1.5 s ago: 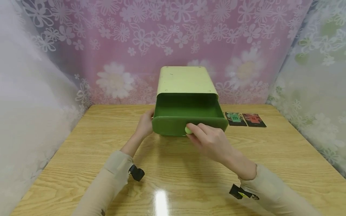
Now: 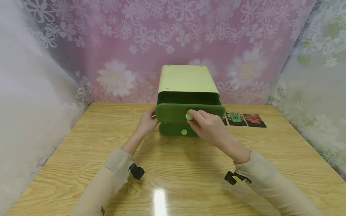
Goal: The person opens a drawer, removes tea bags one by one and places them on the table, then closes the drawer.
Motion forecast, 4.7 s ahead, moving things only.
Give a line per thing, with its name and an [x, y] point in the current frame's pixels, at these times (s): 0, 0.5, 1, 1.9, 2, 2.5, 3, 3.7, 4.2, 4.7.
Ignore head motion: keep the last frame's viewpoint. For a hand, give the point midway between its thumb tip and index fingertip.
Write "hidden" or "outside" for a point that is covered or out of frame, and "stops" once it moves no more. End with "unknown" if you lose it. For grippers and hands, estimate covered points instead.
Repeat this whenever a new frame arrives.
green drawer with round knob: [190, 111] [189, 109] [189, 107] [189, 104] [189, 103] [189, 102] stops
right hand: [191, 118] [191, 115] [191, 112] [190, 108] [190, 107] [190, 106] [190, 104] [192, 111] [187, 120] [187, 122]

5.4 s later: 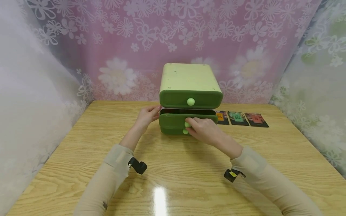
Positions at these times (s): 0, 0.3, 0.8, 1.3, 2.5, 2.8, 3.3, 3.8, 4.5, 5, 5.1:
green drawer with round knob: [188, 121] [189, 122] [189, 125] [190, 127] [190, 136] [191, 138] [191, 141] [191, 145] [191, 150] stops
right hand: [190, 126] [190, 127] [191, 130] [191, 135] [193, 144] [193, 146] [194, 150] [193, 155] [192, 160] [193, 164] [196, 166]

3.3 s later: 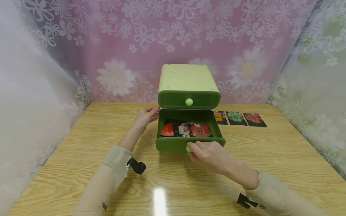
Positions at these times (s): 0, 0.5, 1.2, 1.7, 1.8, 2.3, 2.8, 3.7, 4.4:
green drawer with round knob: [190, 141] [190, 145] [190, 150] stops
dark red and black tea bag: [201, 131] [201, 131] [201, 131] [201, 131] [201, 131] [201, 131] [201, 131] [199, 139] [200, 133]
right hand: [193, 150] [191, 155] [190, 160] [191, 164] [194, 166] [207, 135] [199, 129] [205, 138] [207, 130]

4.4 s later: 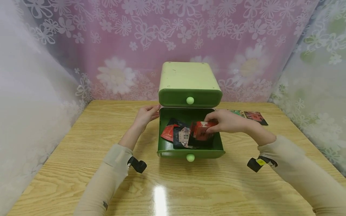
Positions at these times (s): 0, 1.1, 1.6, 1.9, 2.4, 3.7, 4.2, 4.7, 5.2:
dark red and black tea bag: [202, 133] [237, 121] [228, 132] [226, 133] stops
right hand: [209, 129] [243, 114] [232, 127] [231, 130] [232, 129] [232, 124] [213, 125] [201, 126] [199, 131]

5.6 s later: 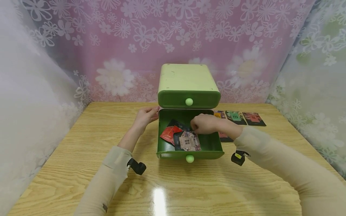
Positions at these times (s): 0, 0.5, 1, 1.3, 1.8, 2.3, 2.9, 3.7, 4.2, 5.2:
beige and black tea bag: [188, 141] [187, 140] [187, 141] [193, 132] [226, 125] [248, 125] [247, 135] [244, 134] stops
right hand: [199, 131] [196, 130] [197, 134] [200, 122] [232, 114] [251, 117] [246, 126] [238, 126] [242, 130] [243, 133]

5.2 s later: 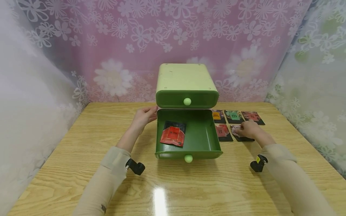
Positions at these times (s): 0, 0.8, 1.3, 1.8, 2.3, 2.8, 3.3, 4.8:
right hand: [242, 132] [239, 118] [218, 121] [192, 125] [177, 127] [171, 132] [178, 130] unknown

